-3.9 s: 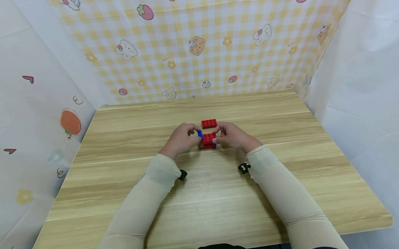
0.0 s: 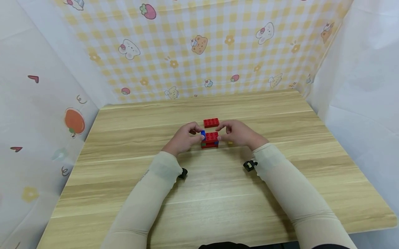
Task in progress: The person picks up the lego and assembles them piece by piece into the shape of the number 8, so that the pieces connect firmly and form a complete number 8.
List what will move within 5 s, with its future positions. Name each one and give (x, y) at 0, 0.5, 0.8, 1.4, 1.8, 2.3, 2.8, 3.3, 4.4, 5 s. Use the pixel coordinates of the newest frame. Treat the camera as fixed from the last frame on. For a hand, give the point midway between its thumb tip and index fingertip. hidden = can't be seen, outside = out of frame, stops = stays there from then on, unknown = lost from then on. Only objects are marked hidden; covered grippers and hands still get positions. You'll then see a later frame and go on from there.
small yellow lego brick: (230, 142) (230, 142) (230, 142) (231, 139) (230, 139) (230, 139) (228, 136) (227, 133) (219, 133) (217, 133)
right hand: (215, 135) (225, 133) (227, 135) (228, 138) (228, 139) (228, 139) (226, 135) (225, 133) (217, 134) (215, 133)

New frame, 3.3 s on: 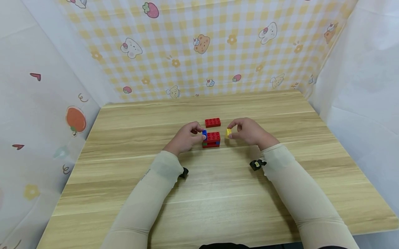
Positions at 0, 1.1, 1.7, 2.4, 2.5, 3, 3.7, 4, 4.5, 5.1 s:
small yellow lego brick: (229, 133) (221, 133) stops
right hand: (227, 133) (219, 134) (217, 133) stops

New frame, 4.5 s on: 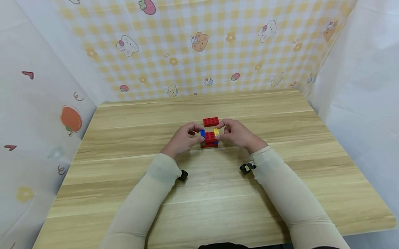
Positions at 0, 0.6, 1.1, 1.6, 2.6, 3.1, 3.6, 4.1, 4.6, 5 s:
right hand: (214, 134) (214, 133) (214, 130) (216, 119) (214, 119) (214, 121) (213, 122) (214, 121) (216, 120) (217, 118)

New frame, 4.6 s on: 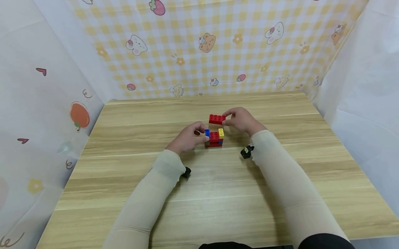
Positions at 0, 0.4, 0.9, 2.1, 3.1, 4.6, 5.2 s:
long red lego brick: (217, 120) (218, 118) (217, 120) (215, 129) stops
right hand: (221, 120) (222, 118) (221, 120) (219, 129) (219, 130) stops

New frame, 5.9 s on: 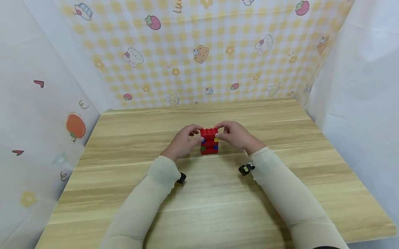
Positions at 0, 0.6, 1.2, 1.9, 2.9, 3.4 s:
long red lego brick: (209, 133) (210, 134) (208, 135) (208, 142) (207, 139) hidden
red lego frame with green and blue sides: (209, 148) (209, 152) (209, 152) (209, 156) (209, 153) hidden
left hand: (201, 134) (203, 140) (202, 142) (201, 148) (199, 148) unknown
right hand: (212, 133) (213, 134) (211, 138) (211, 145) (212, 147) unknown

